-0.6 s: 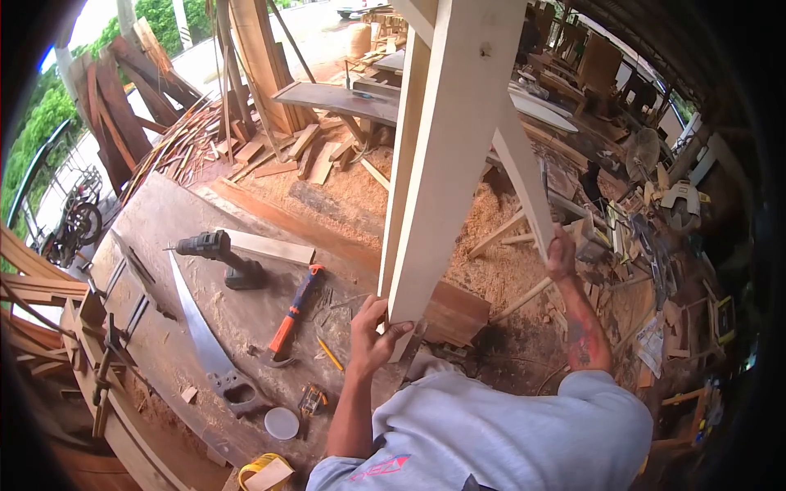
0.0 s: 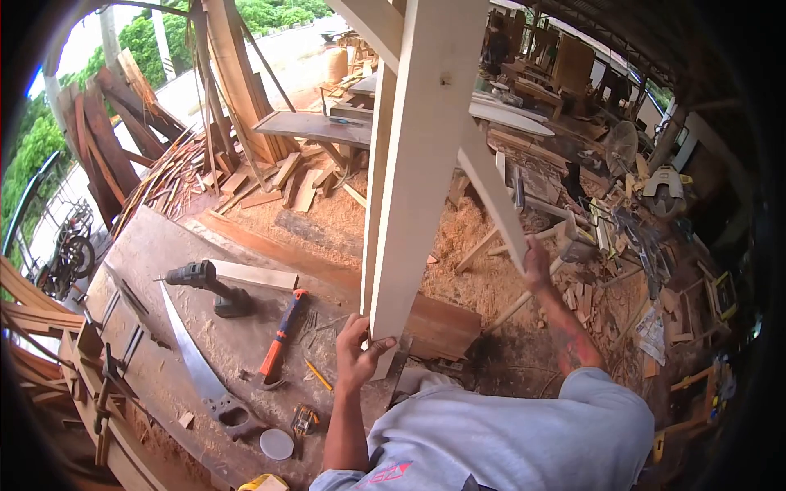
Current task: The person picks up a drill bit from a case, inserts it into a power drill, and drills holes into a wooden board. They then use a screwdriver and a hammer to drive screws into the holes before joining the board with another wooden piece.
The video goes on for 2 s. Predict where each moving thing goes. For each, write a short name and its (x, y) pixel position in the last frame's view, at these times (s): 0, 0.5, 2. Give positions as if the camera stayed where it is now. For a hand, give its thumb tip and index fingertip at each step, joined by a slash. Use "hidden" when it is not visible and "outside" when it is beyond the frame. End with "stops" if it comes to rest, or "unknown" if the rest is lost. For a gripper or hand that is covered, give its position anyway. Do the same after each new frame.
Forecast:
pale wooden folding frame: (418, 172) (459, 128) (439, 124)
left hand: (397, 339)/(385, 321) (409, 329)/(395, 311) (386, 316)/(350, 294)
right hand: (524, 248)/(512, 245) (417, 309)/(389, 306) (431, 197)/(418, 186)

